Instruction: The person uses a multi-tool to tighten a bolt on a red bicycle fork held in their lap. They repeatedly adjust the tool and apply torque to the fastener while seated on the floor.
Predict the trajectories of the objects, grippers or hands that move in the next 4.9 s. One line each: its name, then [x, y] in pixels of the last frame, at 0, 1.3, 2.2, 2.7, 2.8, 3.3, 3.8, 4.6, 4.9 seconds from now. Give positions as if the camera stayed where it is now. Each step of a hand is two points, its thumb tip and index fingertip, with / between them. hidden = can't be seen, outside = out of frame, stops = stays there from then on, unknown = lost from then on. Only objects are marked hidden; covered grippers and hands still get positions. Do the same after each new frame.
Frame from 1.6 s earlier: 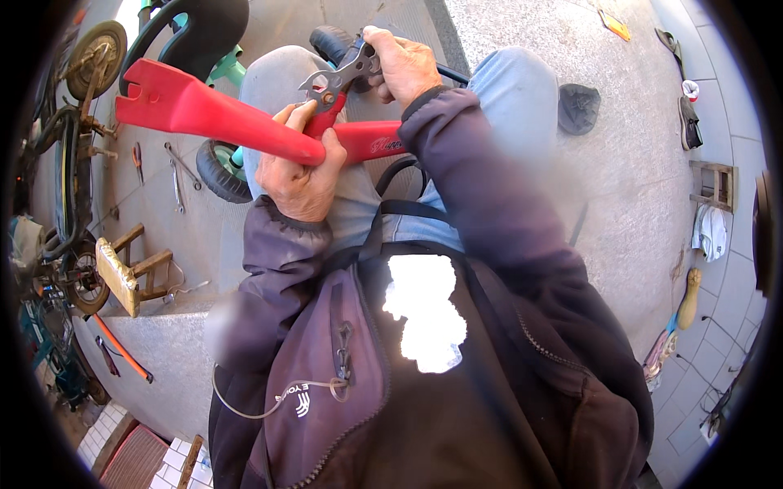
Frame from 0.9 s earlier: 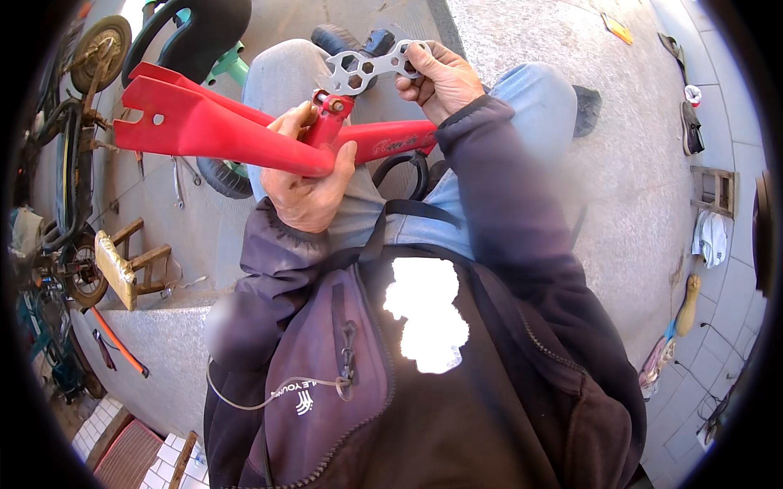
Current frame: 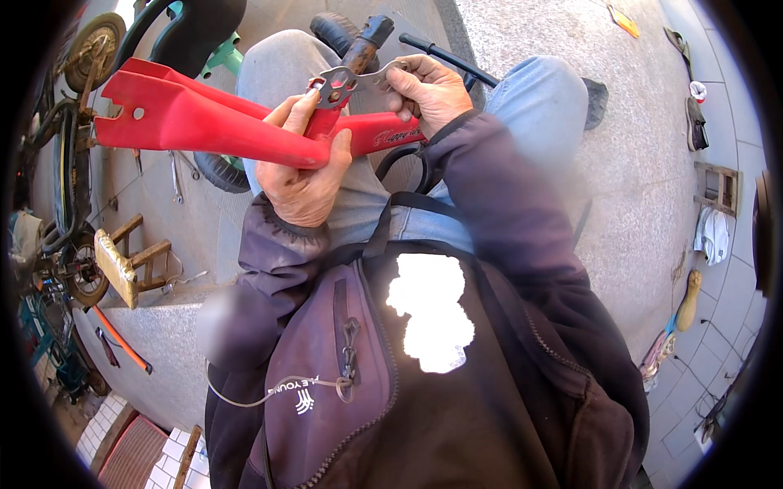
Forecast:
red bicycle frame with fork: [308, 152] [309, 157] [311, 160] [310, 158] [310, 158] [309, 155] [309, 155] [307, 155] [298, 131]
flat silver multi-hole wrench: [365, 81] [354, 69] [356, 70] [355, 70] [354, 69] [350, 70] [349, 69] [346, 70] [348, 105]
left hand: [343, 135]/[311, 93] [340, 138]/[319, 109] [341, 139]/[320, 111] [336, 137]/[319, 109] [337, 137]/[317, 109] [333, 134]/[316, 107] [334, 134]/[317, 105] [331, 132]/[313, 106] [322, 115]/[302, 86]
right hand: [392, 72]/[386, 72] [383, 43]/[393, 30] [382, 47]/[397, 26] [368, 55]/[397, 34] [360, 60]/[399, 36] [352, 53]/[398, 36] [357, 32]/[396, 48] [361, 31]/[385, 51] [383, 80]/[396, 98]

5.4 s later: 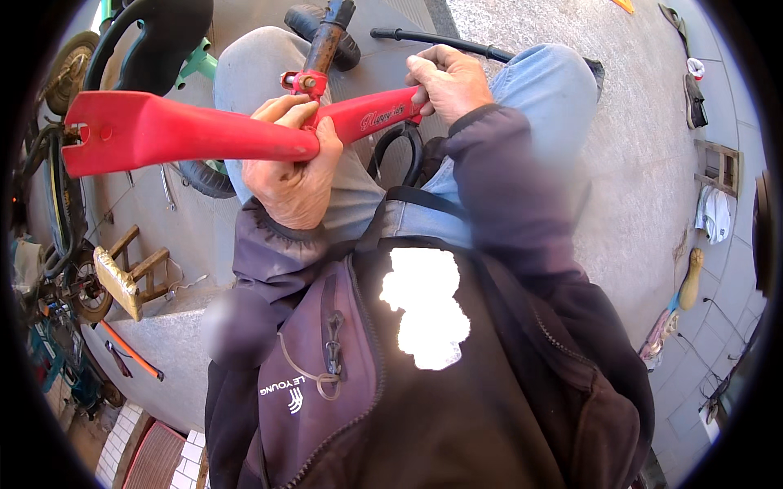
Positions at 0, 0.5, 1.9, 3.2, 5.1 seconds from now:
red bicycle frame with fork: [300, 144] [266, 116] [292, 137] [292, 143] [306, 156]
flat silver multi-hole wrench: [335, 134] [340, 156] [362, 89] [368, 110] [360, 48]
left hand: [323, 123]/[316, 103] [293, 94]/[288, 82] [320, 120]/[315, 120] [326, 131]/[316, 125] unknown
right hand: [413, 57]/[410, 69] [356, 158]/[355, 155] [368, 89]/[337, 82] [396, 112]/[378, 109] [389, 56]/[366, 60]

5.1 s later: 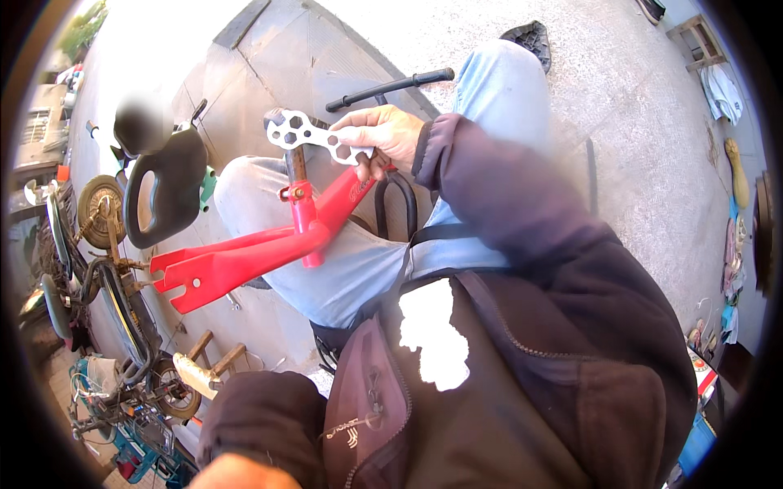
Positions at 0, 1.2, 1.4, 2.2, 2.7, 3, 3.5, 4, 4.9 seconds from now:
flat silver multi-hole wrench: [318, 137] [308, 145] [312, 170] [343, 208] [355, 180] [345, 158] [331, 169] [326, 172] [321, 176]
right hand: [341, 134]/[329, 143] [346, 152]/[316, 151] [350, 177]/[320, 171] [375, 206]/[357, 151] [378, 165]/[375, 171] [365, 140]/[361, 149] [336, 146]/[335, 151] [328, 145]/[324, 151] [340, 173]/[332, 167]

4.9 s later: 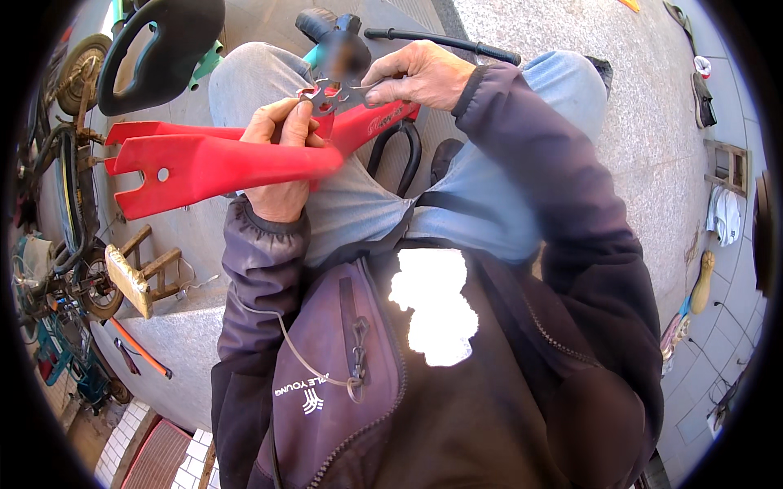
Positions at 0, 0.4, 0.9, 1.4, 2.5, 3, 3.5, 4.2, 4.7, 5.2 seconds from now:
flat silver multi-hole wrench: [351, 94] [340, 83] [341, 77] [342, 80] [342, 88] [336, 86] [341, 95] stops
left hand: [306, 110]/[304, 102] [268, 173]/[271, 135] [336, 166]/[313, 138] [331, 160]/[312, 141] [328, 154]/[293, 102] [326, 152]/[292, 103] [327, 150]/[299, 103] [323, 149]/[295, 107] stops
right hand: [372, 99]/[363, 90] [369, 79]/[361, 72] [352, 74]/[347, 68] [356, 69]/[347, 71] [359, 75]/[348, 73] [350, 73]/[338, 69] [356, 88]/[347, 87] [352, 79]/[342, 77] [350, 82]/[339, 81] [355, 85]/[343, 81]

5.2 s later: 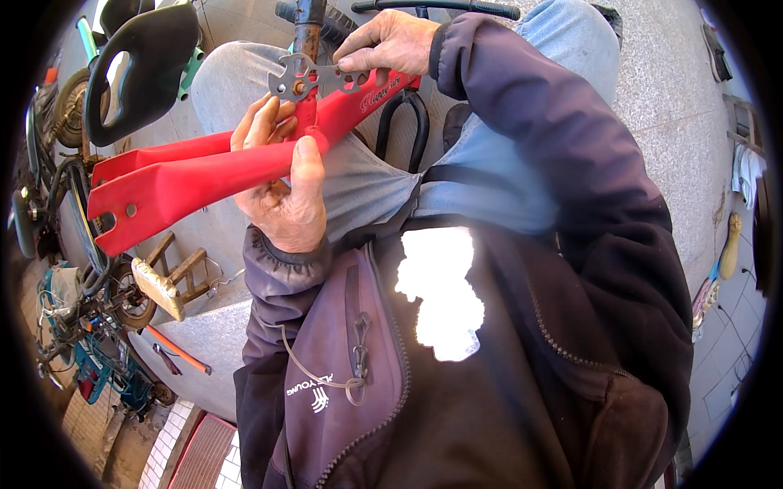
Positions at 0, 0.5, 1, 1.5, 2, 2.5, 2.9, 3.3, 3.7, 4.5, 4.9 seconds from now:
flat silver multi-hole wrench: [324, 78] [322, 76] [323, 77] [322, 77] [321, 78] [327, 81] [327, 83] [324, 84] [322, 82] [322, 65] [323, 57]
left hand: [304, 141]/[274, 101] [306, 141]/[274, 102] [300, 139]/[277, 102] [298, 137]/[284, 101] [299, 139]/[278, 100] [281, 149]/[263, 114] [285, 98]/[286, 101] [281, 91]/[285, 100] [280, 91]/[286, 98] [275, 103]/[280, 102] [282, 109]/[291, 110]
right hand: [341, 64]/[330, 62] [336, 63]/[326, 64] [339, 66]/[333, 67] [339, 63]/[330, 66] [343, 63]/[331, 66] [347, 66]/[339, 68] [340, 67]/[344, 70] [336, 70]/[345, 78] [354, 76]/[342, 77] [366, 46]/[348, 30] [379, 23]/[354, 6]

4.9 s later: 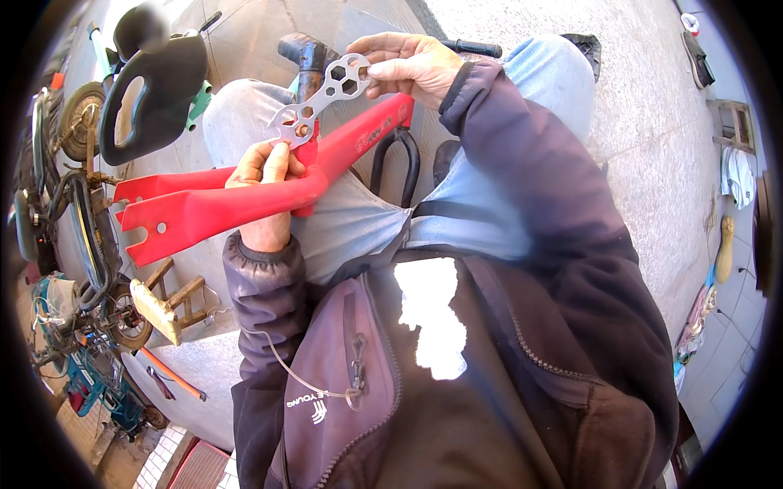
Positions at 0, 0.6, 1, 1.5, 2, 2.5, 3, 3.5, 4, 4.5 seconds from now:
flat silver multi-hole wrench: [321, 99] [319, 100] [321, 100] [322, 102] [325, 99] [307, 81] [344, 85] [364, 96] [339, 107] [331, 103]
left hand: [283, 146]/[292, 147] [280, 145]/[291, 147] [283, 145]/[293, 147] [284, 149]/[294, 147] [289, 149]/[299, 152] [279, 145]/[290, 144] [288, 143]/[306, 147] [288, 156]/[294, 148] [295, 142]/[295, 132] [289, 146]/[291, 138]
right hand: [371, 67]/[349, 50] [371, 64]/[348, 51] [370, 69]/[345, 58] [360, 72]/[342, 74] [367, 60]/[344, 64] [362, 91]/[313, 62] [338, 92]/[310, 93] [371, 106]/[367, 89] [356, 109]/[357, 91] [345, 109]/[344, 88]

